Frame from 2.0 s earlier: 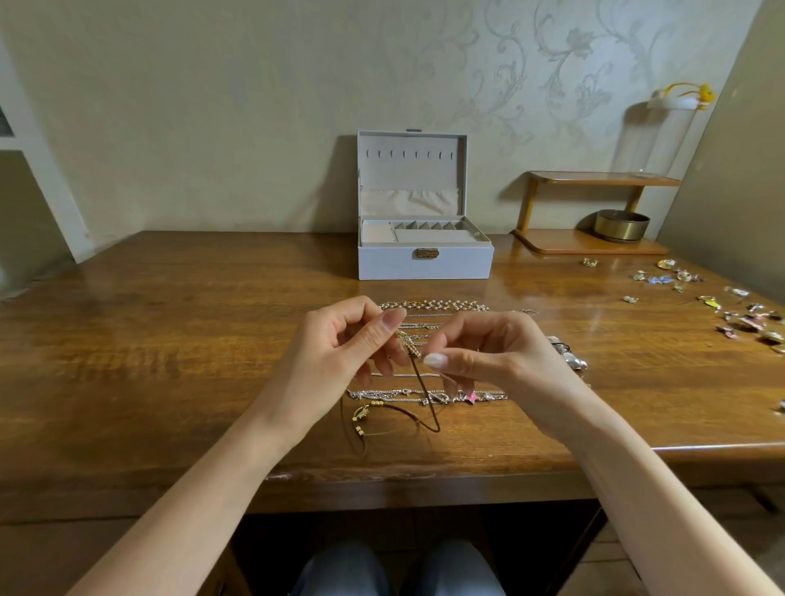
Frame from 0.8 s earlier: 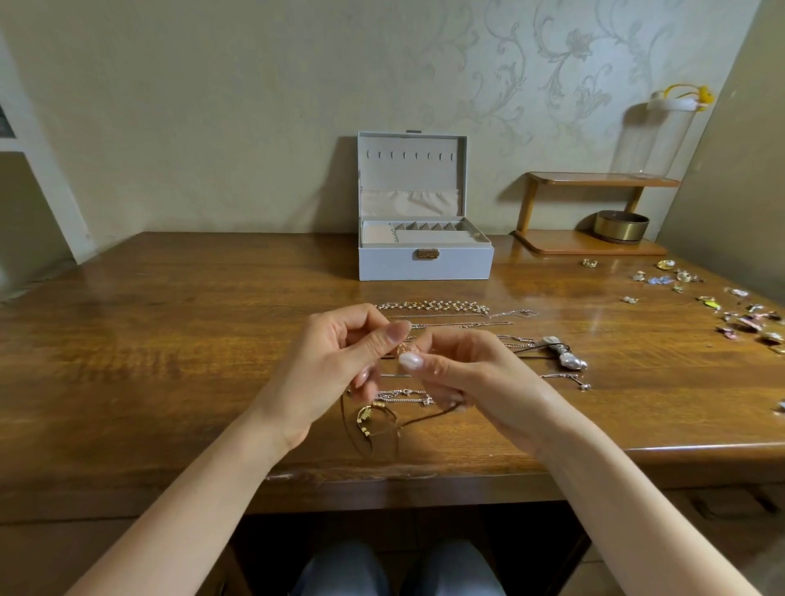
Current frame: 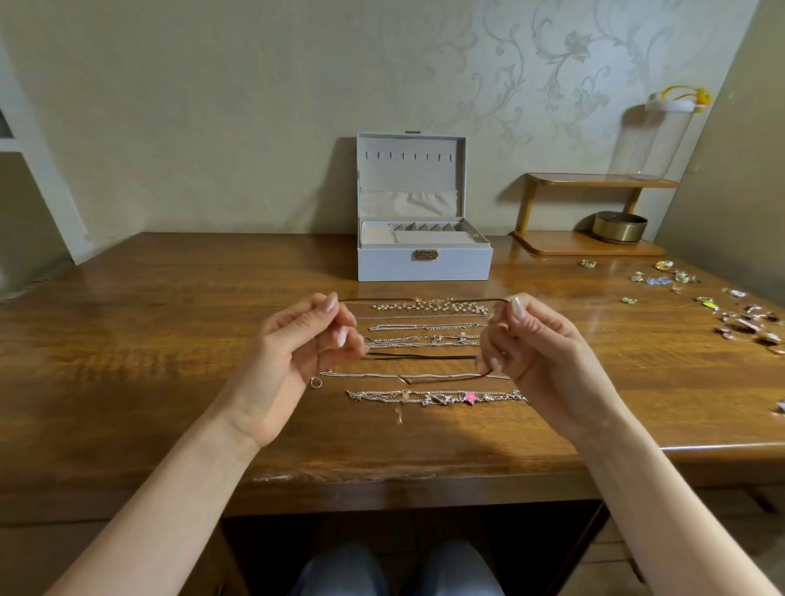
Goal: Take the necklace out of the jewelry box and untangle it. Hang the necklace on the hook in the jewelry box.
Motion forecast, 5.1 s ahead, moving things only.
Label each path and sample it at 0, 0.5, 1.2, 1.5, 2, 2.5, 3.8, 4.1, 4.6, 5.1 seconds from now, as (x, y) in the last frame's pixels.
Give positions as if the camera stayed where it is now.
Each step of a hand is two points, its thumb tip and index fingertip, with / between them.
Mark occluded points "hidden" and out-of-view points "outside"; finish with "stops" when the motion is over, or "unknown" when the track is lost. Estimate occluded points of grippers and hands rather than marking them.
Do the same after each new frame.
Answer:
brown cord necklace with gold pendant: (407, 350) (414, 359) (430, 369) (427, 395) (419, 390) (432, 366) (444, 432) (444, 432) hidden hidden
pearl and gold bead necklace: (430, 307) (430, 307) (430, 307) (430, 307) (430, 307) (430, 307) (430, 307) (430, 307) (430, 307) (429, 251)
left hand: (344, 304)/(357, 326) (371, 340)/(382, 340) (409, 388)/(408, 392) (392, 362)/(392, 375) (356, 324)/(354, 360) (355, 331)/(346, 353) (357, 397)/(349, 396) (371, 318)/(365, 320) (412, 282)/(409, 278) (421, 252)/(421, 256)
right hand: (506, 309)/(489, 324) (510, 302)/(488, 314) (498, 296)/(474, 312) (448, 373)/(447, 374) (460, 364)/(460, 383) (533, 352)/(515, 354) (528, 400)/(528, 397) (500, 330)/(498, 330) (449, 308)/(454, 300) (447, 252)/(446, 249)

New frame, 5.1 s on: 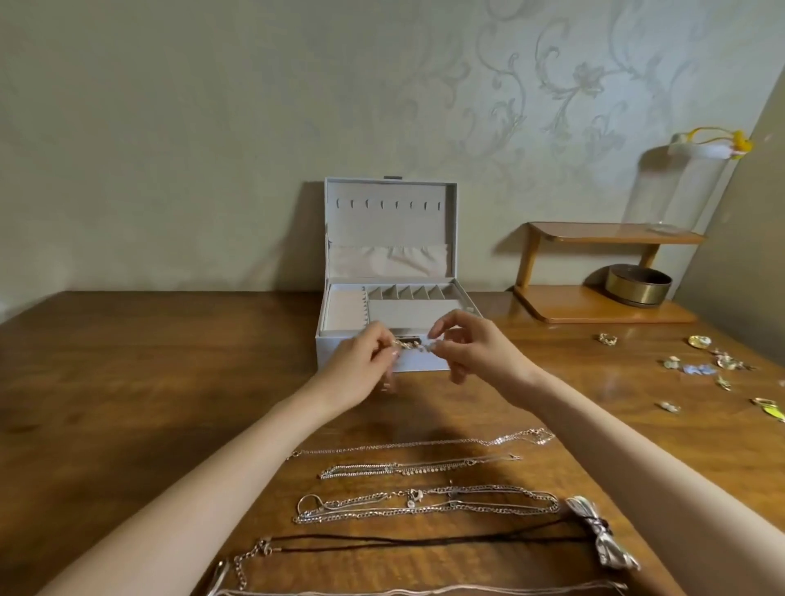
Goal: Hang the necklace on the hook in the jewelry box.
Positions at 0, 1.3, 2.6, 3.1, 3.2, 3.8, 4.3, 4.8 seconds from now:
pearl and gold bead necklace: (407, 350) (348, 407) (369, 318) (385, 328) (404, 339) (372, 261) (367, 291) (360, 311)
white jewelry box: (396, 289) (401, 317) (400, 333) stops
left hand: (398, 346)/(398, 351) (348, 374)/(352, 373) (358, 316)/(360, 312) (385, 287)/(374, 303) (381, 287)/(370, 305) (360, 245)/(375, 288) (345, 259)/(354, 264) (354, 241)/(347, 245)
right hand: (433, 347)/(431, 343) (455, 384)/(463, 372) (388, 311)/(391, 309) (371, 307)/(378, 305) (380, 301)/(384, 308) (402, 270)/(396, 280) (408, 304)/(411, 317) (359, 253)/(363, 255)

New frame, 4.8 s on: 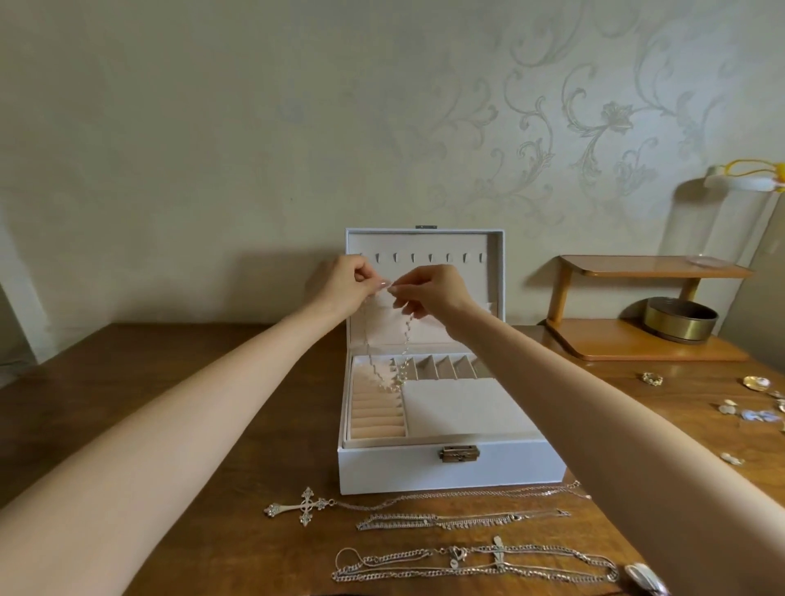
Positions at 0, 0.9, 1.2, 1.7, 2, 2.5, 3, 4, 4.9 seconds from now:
pearl and gold bead necklace: (392, 350) (367, 318) (359, 280) (363, 293) (371, 293) (365, 292) stops
silver cross pendant necklace: (411, 496) (411, 496) (411, 496) (411, 496) (411, 496) (411, 496) (411, 496) (411, 496) (488, 474)
left hand: (387, 280)/(379, 284) (352, 261)/(340, 262) (366, 281)/(362, 286) (357, 323)/(375, 300) (359, 324)/(375, 297) (366, 314)/(370, 282) (364, 323)/(370, 307) (383, 442)/(402, 466) (495, 418)/(498, 409)
right hand: (392, 292)/(395, 295) (374, 275)/(372, 279) (364, 321)/(360, 320) (384, 325)/(389, 334) (412, 295)/(399, 294) (404, 292)/(414, 302) (415, 315)/(406, 310) (583, 480)/(567, 463) (491, 386)/(495, 388)

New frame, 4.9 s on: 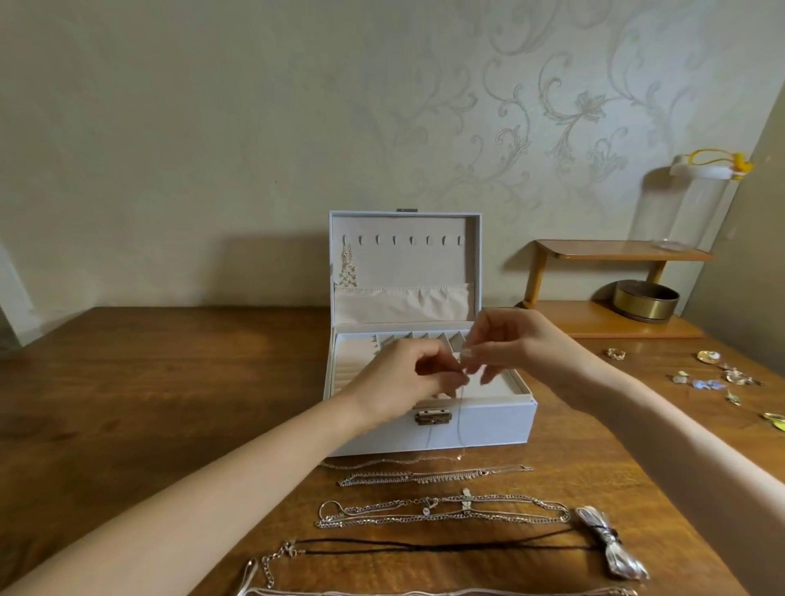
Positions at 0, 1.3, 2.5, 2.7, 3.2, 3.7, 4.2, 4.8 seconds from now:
silver cross pendant necklace: (457, 430) (383, 298) (391, 312) (396, 310) (378, 287) (368, 280) (368, 282) (364, 270)
left hand: (467, 383)/(469, 376) (369, 269)/(369, 278) (399, 257)/(401, 271) (400, 265)/(405, 271) (382, 243)/(379, 258) (351, 235)/(348, 255) (347, 243)/(342, 243) (351, 263)/(356, 282)
right hand: (463, 356)/(467, 357) (452, 330)/(468, 333) (421, 288)/(414, 268) (394, 275)/(398, 273) (384, 252)/(393, 252) (376, 245)/(371, 233) (385, 246)/(381, 246) (382, 279)/(382, 266)

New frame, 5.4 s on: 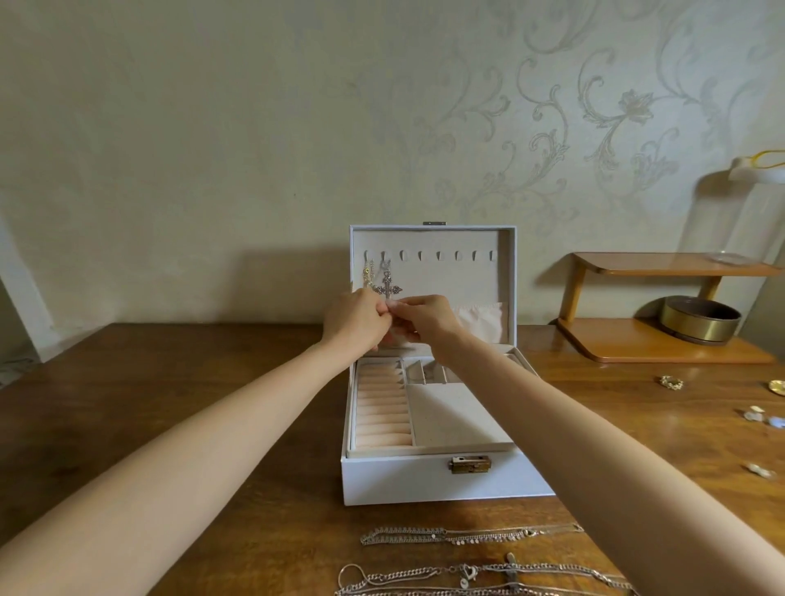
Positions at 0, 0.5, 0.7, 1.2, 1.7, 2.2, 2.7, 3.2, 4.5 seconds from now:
silver cross pendant necklace: (388, 290) (388, 300) (389, 296) (394, 275) (404, 300) stops
silver beaded chain necklace: (461, 536) (461, 536) (461, 536) (461, 536) (461, 536) (461, 536) (472, 537) (467, 514) (448, 385)
left hand: (383, 309)/(387, 330) (365, 330)/(396, 301) (374, 328)/(395, 307) (381, 317)/(394, 302) (379, 317)/(392, 289) (439, 436)/(450, 429) (454, 533)/(450, 512) (510, 475)/(496, 429) (446, 354)/(446, 344)
right hand: (385, 306)/(383, 313) (419, 335)/(415, 351) (447, 299)/(447, 312) (434, 289)/(432, 291) (446, 310)/(432, 300) (464, 407)/(474, 415) (521, 528)/(514, 520) (498, 454)/(502, 457) (476, 295)/(465, 283)

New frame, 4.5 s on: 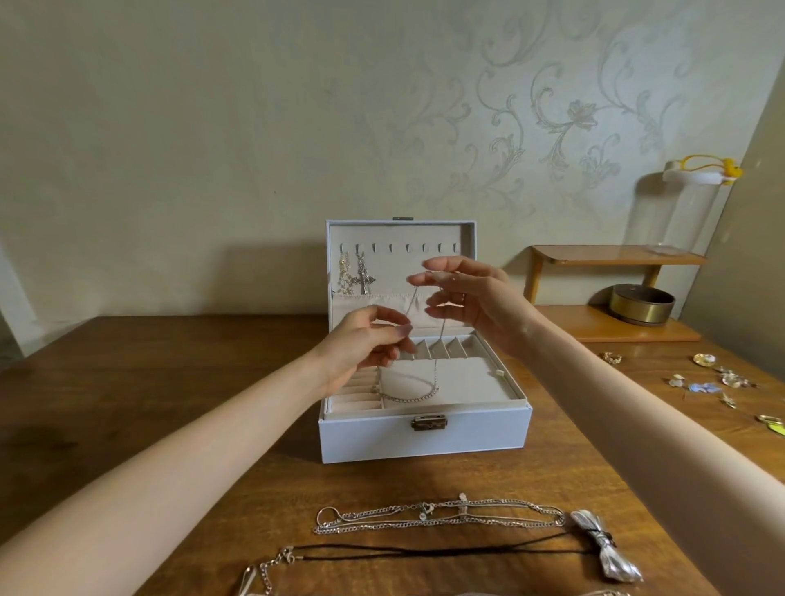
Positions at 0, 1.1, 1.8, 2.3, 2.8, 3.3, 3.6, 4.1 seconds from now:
silver beaded chain necklace: (411, 356) (411, 308) (389, 324) (374, 269) (377, 256) (378, 258) (378, 258) (383, 269)
left hand: (409, 330)/(411, 323) (384, 301)/(394, 303) (397, 294)/(405, 289) (373, 261)/(364, 260) (362, 238)/(357, 241) (366, 260)/(360, 257) (367, 250)/(358, 256) (377, 276)/(367, 275)
right hand: (434, 279)/(424, 268) (447, 293)/(439, 274) (396, 317)/(386, 303) (385, 258)/(387, 265) (386, 235)/(387, 245) (395, 253)/(399, 245) (385, 257)/(389, 260) (405, 285)/(404, 278)

